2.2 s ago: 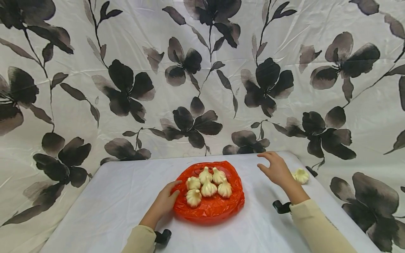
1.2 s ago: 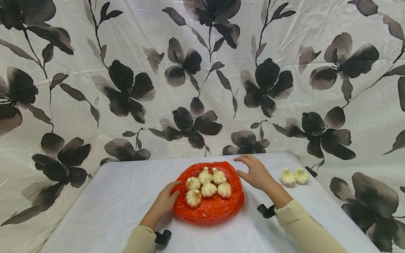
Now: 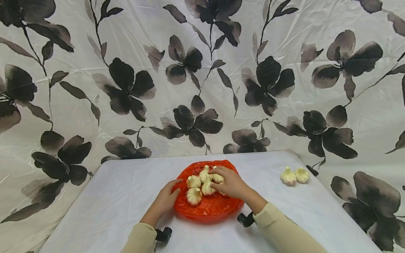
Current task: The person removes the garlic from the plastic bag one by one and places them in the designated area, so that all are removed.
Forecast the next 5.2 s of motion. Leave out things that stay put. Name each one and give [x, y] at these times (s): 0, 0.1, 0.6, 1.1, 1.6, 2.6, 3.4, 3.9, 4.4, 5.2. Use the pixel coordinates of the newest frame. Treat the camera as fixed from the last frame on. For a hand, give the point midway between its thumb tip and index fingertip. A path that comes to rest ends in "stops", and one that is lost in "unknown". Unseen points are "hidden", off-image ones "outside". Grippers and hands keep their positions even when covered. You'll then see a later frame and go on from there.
white garlic bulb: [194, 197] [194, 197] [194, 197] [194, 197] [194, 197] [194, 198] [202, 187] [214, 182] [228, 176] [253, 169]
right hand: [203, 178] [202, 180] [197, 184] [193, 189] [190, 191] [188, 190] [196, 178] [209, 172] [222, 166] [247, 160]

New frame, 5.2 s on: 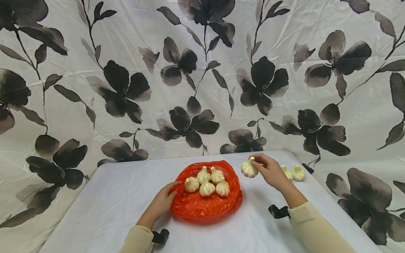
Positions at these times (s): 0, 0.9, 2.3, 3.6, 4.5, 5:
white garlic bulb: [249, 169] [279, 167] [301, 177] [299, 182] stops
right hand: [243, 159] [274, 158] [295, 168] [293, 173] [291, 171] [284, 165]

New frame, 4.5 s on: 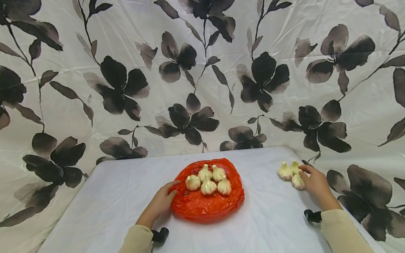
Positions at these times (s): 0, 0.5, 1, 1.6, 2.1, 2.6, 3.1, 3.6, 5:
right hand: [292, 169] [284, 163] [275, 158] [263, 156] [251, 156] [240, 158] [230, 162] [219, 168] [216, 177]

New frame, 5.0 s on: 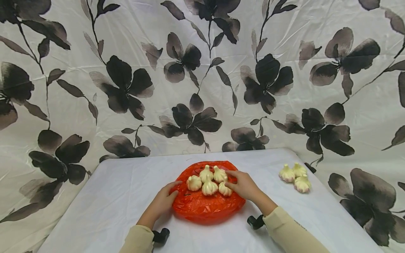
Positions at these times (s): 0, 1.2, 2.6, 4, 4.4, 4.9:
white garlic bulb: [225, 188] [224, 188] [224, 178] [246, 166] [252, 167] [260, 168]
right hand: [219, 177] [215, 180] [216, 170] [239, 157] [245, 157] [254, 159]

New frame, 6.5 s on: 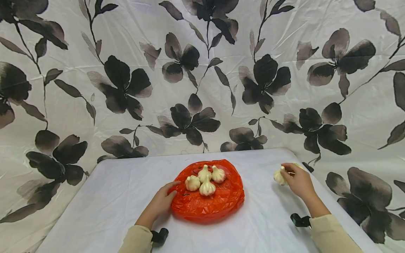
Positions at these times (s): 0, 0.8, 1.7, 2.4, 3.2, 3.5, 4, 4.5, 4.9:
white garlic bulb: [281, 177] [286, 181] [287, 182] stops
right hand: [275, 167] [280, 171] [281, 173] [281, 173] [279, 168] [276, 166] [270, 163] [262, 160] [254, 160]

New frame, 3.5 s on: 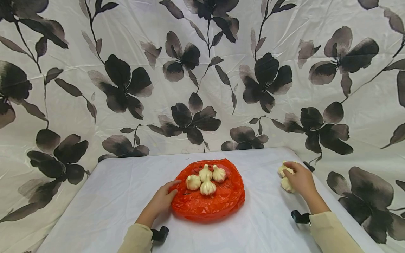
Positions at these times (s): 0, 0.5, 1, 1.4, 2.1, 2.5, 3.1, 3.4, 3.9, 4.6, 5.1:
right hand: [277, 166] [271, 163] [263, 160] [254, 159] [240, 155] [230, 157] [219, 163] [213, 167] [207, 171] [202, 178] [200, 179]

